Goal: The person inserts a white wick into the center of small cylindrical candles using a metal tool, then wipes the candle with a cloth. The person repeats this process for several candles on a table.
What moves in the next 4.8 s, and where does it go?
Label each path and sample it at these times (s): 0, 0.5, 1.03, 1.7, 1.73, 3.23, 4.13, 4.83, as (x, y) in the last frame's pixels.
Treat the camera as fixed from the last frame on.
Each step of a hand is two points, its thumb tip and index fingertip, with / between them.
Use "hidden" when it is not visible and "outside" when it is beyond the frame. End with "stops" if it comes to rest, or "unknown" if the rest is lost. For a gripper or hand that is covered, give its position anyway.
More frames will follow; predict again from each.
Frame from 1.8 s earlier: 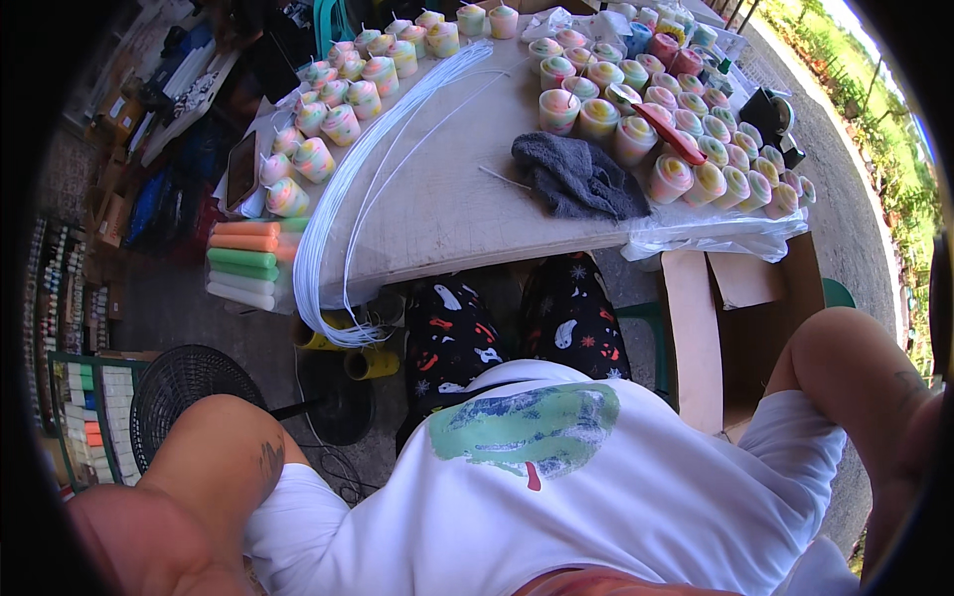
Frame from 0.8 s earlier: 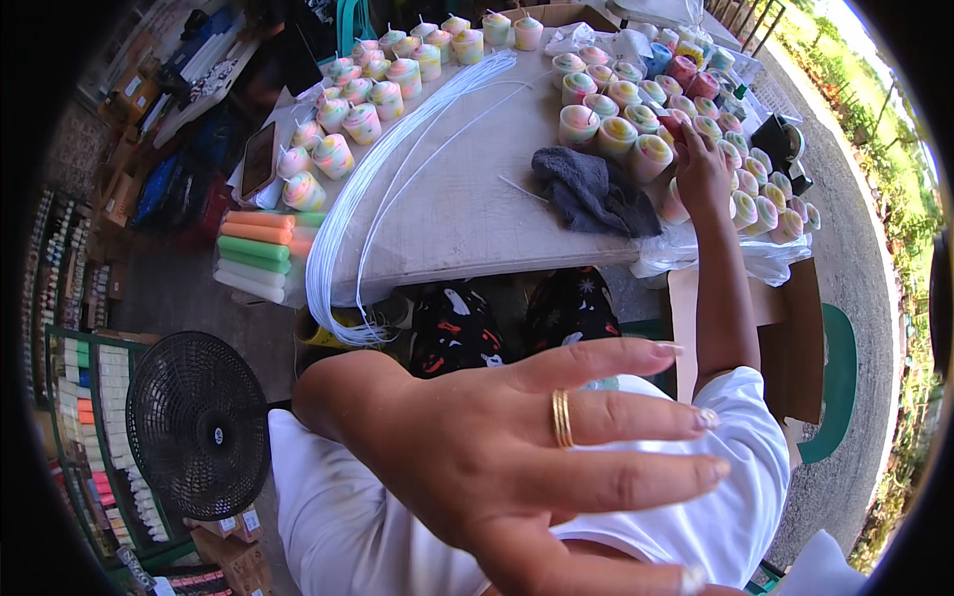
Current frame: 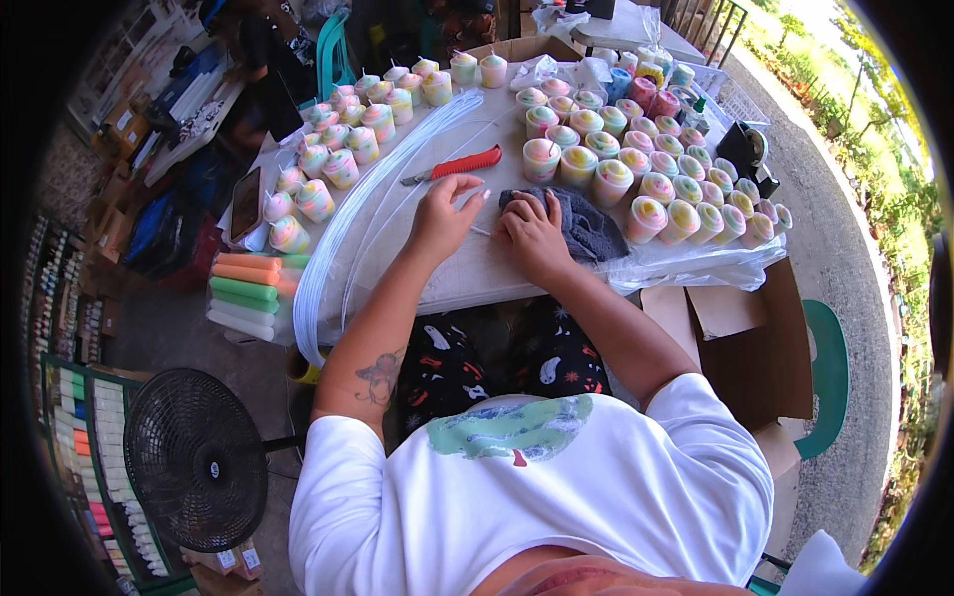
long white wick strand: (376, 210) (398, 180) (414, 159) (421, 204) (439, 208) (481, 263) (528, 283) (621, 405)
left hand: (488, 197)/(478, 183) (555, 180)/(536, 138) (417, 184)/(403, 171) (394, 229)/(392, 226) (414, 242)/(412, 237) (378, 333)/(381, 326) (306, 312)/(311, 309) (704, 594)/(748, 529)
right hand: (505, 235)/(508, 225) (506, 244)/(503, 236) (511, 236)/(515, 227) (472, 200)/(467, 210) (469, 191)/(460, 205) (645, 163)/(627, 166) (847, 257)/(840, 250) (823, 245)/(815, 234)

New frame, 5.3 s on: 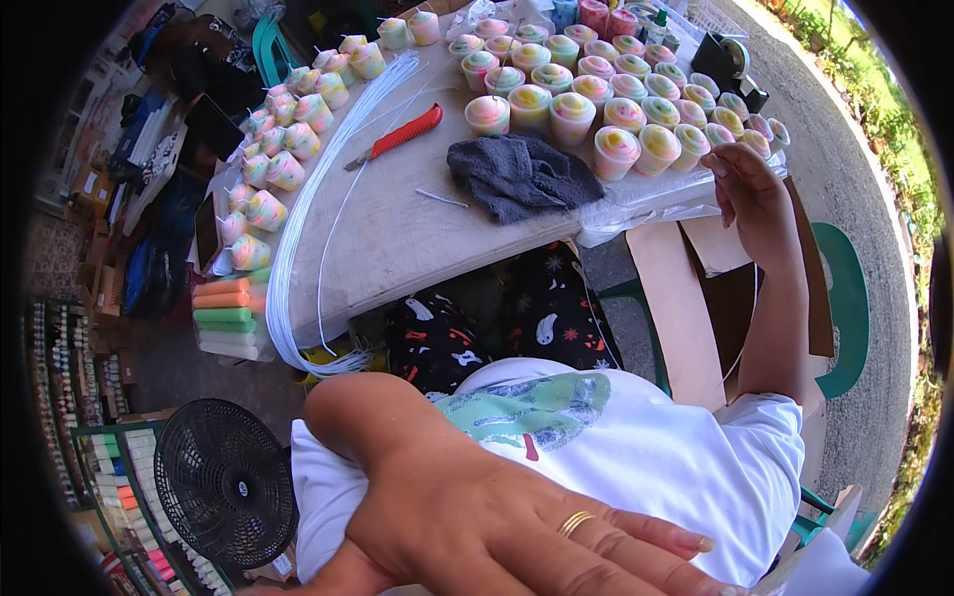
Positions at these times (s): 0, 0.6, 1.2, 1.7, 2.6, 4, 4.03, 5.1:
long white wick strand: (733, 365) (747, 333) (698, 215) (590, 311) (617, 362) (562, 322) (562, 321) (543, 359)
pastel swirl candle: (616, 152) (616, 152) (613, 148) (613, 150) (370, 246) (370, 236) stops
left hand: outside (819, 523)/(806, 498) (633, 177)/(597, 120) (627, 180)/(598, 117) (358, 240)/(356, 223) (457, 305)/(459, 298) (456, 304)/(460, 300) (310, 366)/(297, 359)
right hand: (712, 164)/(702, 155) (723, 169)/(711, 159) (723, 197)/(717, 186) (688, 205)/(687, 186) (591, 284)/(599, 266) (603, 360)/(602, 356) (603, 359)/(601, 355) (709, 207)/(723, 206)

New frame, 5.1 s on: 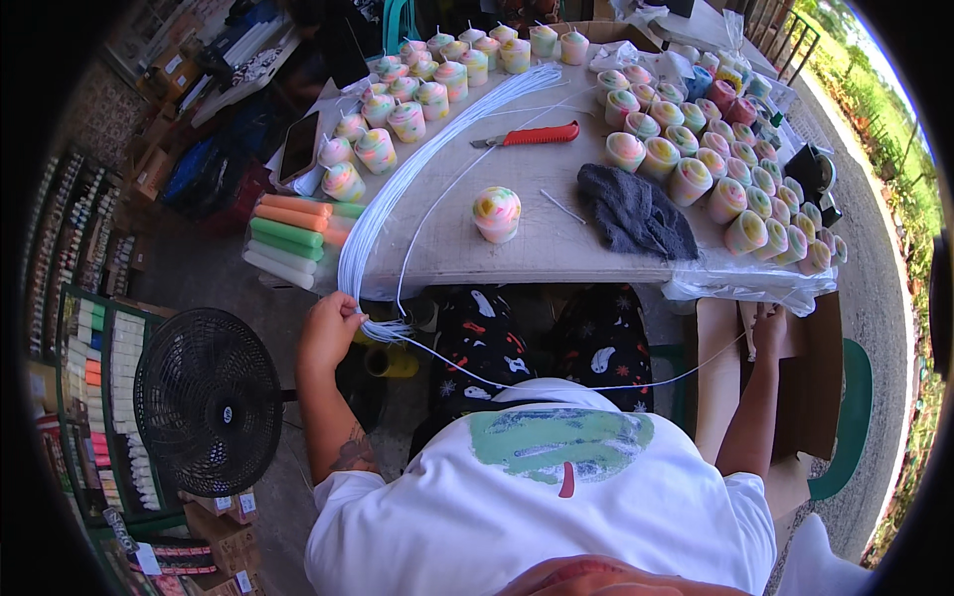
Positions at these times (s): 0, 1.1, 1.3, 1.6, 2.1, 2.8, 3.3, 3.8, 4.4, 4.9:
red utility knife: (531, 136) (531, 136) (531, 136) (531, 136) (531, 136) (531, 136) (509, 133) (572, 278) (569, 299) (567, 297)
dark gray cloth: (635, 213) (658, 212) (613, 244) (656, 254) (598, 250) (647, 217) (650, 220) stops
pastel swirl candle: (496, 213) (549, 216) (577, 230) (616, 251) (568, 270) (526, 248) (461, 238) (522, 266) (523, 276) (525, 285)
left hand: (362, 316)/(351, 304) (570, 249)/(572, 199) (625, 270)/(631, 221) (628, 278)/(621, 227) (560, 253)/(595, 226) (496, 242)/(542, 225) (414, 213)/(480, 212) (489, 241)/(524, 227) unknown
right hand: (760, 299)/(772, 301) (650, 232)/(668, 202) (593, 254)/(605, 221) (658, 192)/(655, 197) (598, 267)/(609, 205) (639, 181)/(648, 141) (531, 142)/(515, 120) (588, 305)/(571, 257) (583, 338)/(562, 293) (582, 338)/(561, 292)

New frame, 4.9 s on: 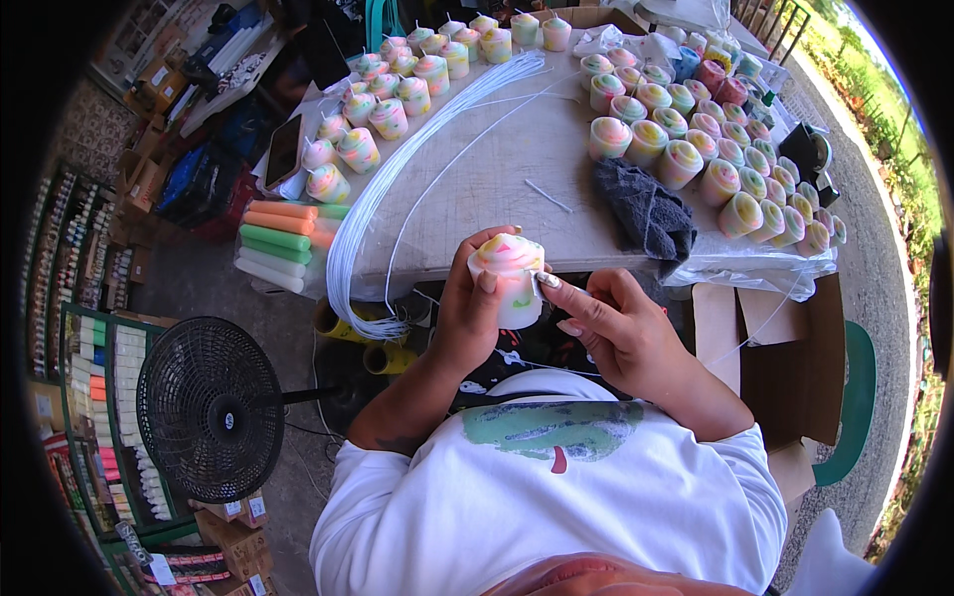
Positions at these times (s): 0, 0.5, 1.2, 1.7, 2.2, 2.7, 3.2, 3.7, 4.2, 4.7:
red utility knife: (555, 289) (555, 289) (555, 290) (555, 289) (556, 289) (564, 276) (575, 264) (578, 246) (612, 239) (523, 119)
pastel swirl candle: (510, 279) (509, 277) hidden hidden (508, 273) (518, 277) (492, 257) (490, 261) (478, 261) (479, 240)
right hand: (572, 331)/(546, 285) (574, 331)/(548, 285) (576, 331)/(546, 286) (578, 329)/(547, 286) (577, 329)/(549, 286) (579, 316)/(572, 263) (547, 281)/(553, 259) (561, 267)/(559, 243) (581, 238)/(588, 203) (548, 135)/(558, 98)

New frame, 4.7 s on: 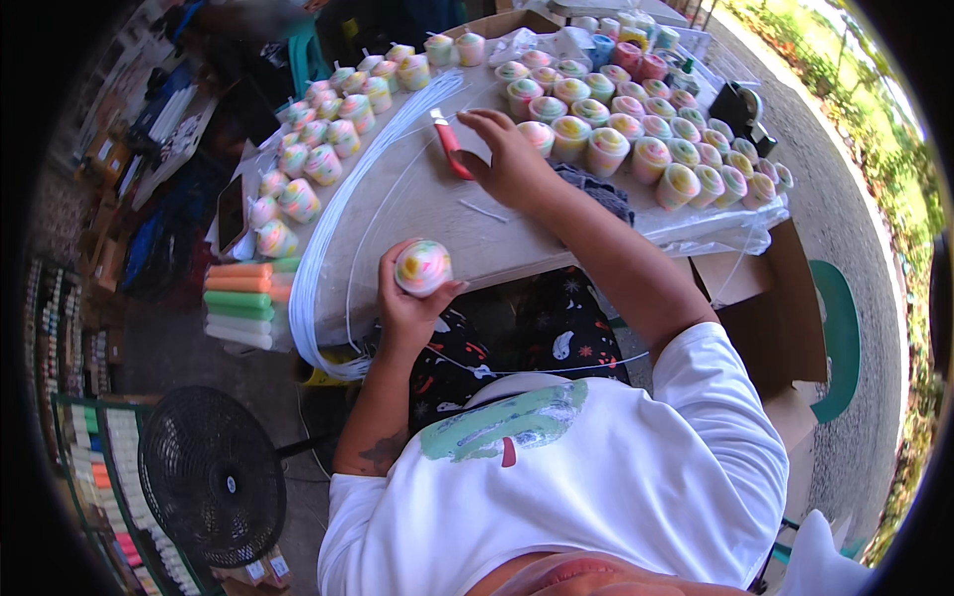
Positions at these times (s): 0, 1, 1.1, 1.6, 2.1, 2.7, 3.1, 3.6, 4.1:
long white wick strand: (559, 370) (608, 349) (604, 357) (544, 268) (530, 290) (548, 307) (546, 298) (582, 249) (529, 270)
pastel swirl candle: (422, 268) (430, 224) (430, 224) (430, 224) (430, 224) (430, 224) (430, 224) (430, 224) (421, 231)
left hand: (461, 286)/(415, 243) (463, 232)/(399, 194) (491, 243)/(456, 195) (485, 279)/(480, 270) (466, 284)/(470, 278) (507, 308)/(501, 302) (514, 287)/(505, 288) (439, 221)/(399, 190) (368, 213)/(424, 206)
right hand: (470, 152)/(473, 115) (790, 235)/(783, 222) (696, 248)/(685, 218) (567, 286)/(558, 272) (583, 290)/(579, 283) (602, 311)/(601, 306) (616, 299)/(616, 293) (633, 269)/(632, 262) (585, 295)/(585, 285)

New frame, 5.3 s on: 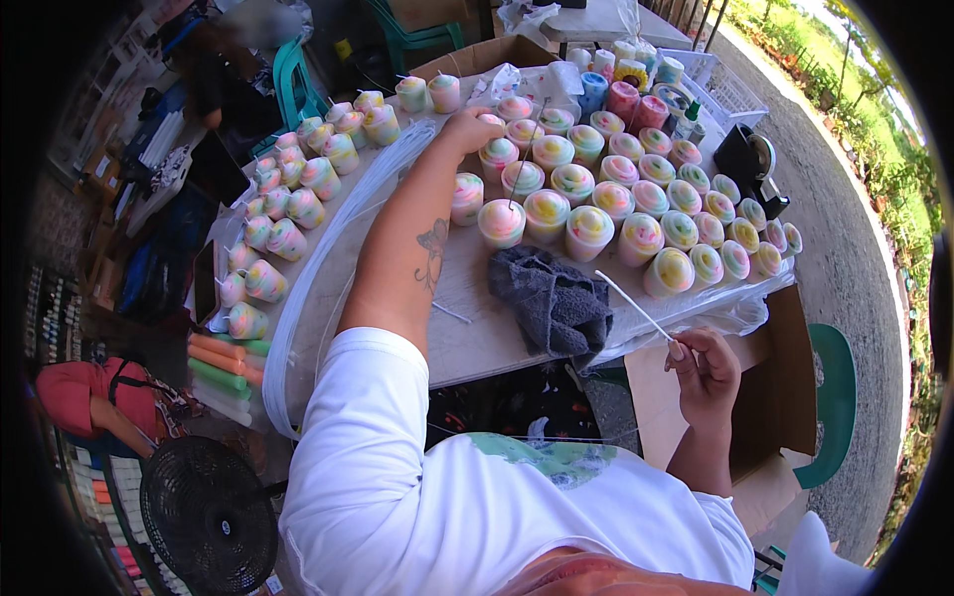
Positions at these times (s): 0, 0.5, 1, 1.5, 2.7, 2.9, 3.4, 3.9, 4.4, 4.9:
long white wick strand: (638, 310) (643, 305) (633, 299) (521, 352) (463, 415) (461, 415) (456, 400) (459, 401) (461, 403) (495, 443)
pastel swirl candle: (498, 158) (498, 158) (502, 151) (376, 297) (355, 385) (361, 395) (362, 429) (367, 432) (373, 435) (333, 344)
left hand: (505, 132)/(488, 113) (497, 130)/(473, 95) (500, 174)/(510, 140) (329, 253)/(389, 242) (313, 351)/(359, 314) (331, 357)/(362, 323) (358, 394)/(372, 330) unknown
right hand: (670, 345)/(673, 341) (671, 342)/(673, 338) (664, 342)/(669, 335) (586, 391)/(588, 385) (525, 448)/(519, 447) (516, 447)/(511, 443) (487, 419)/(482, 407) (487, 418)/(481, 409) (488, 419)/(482, 411) (626, 203)/(617, 163)

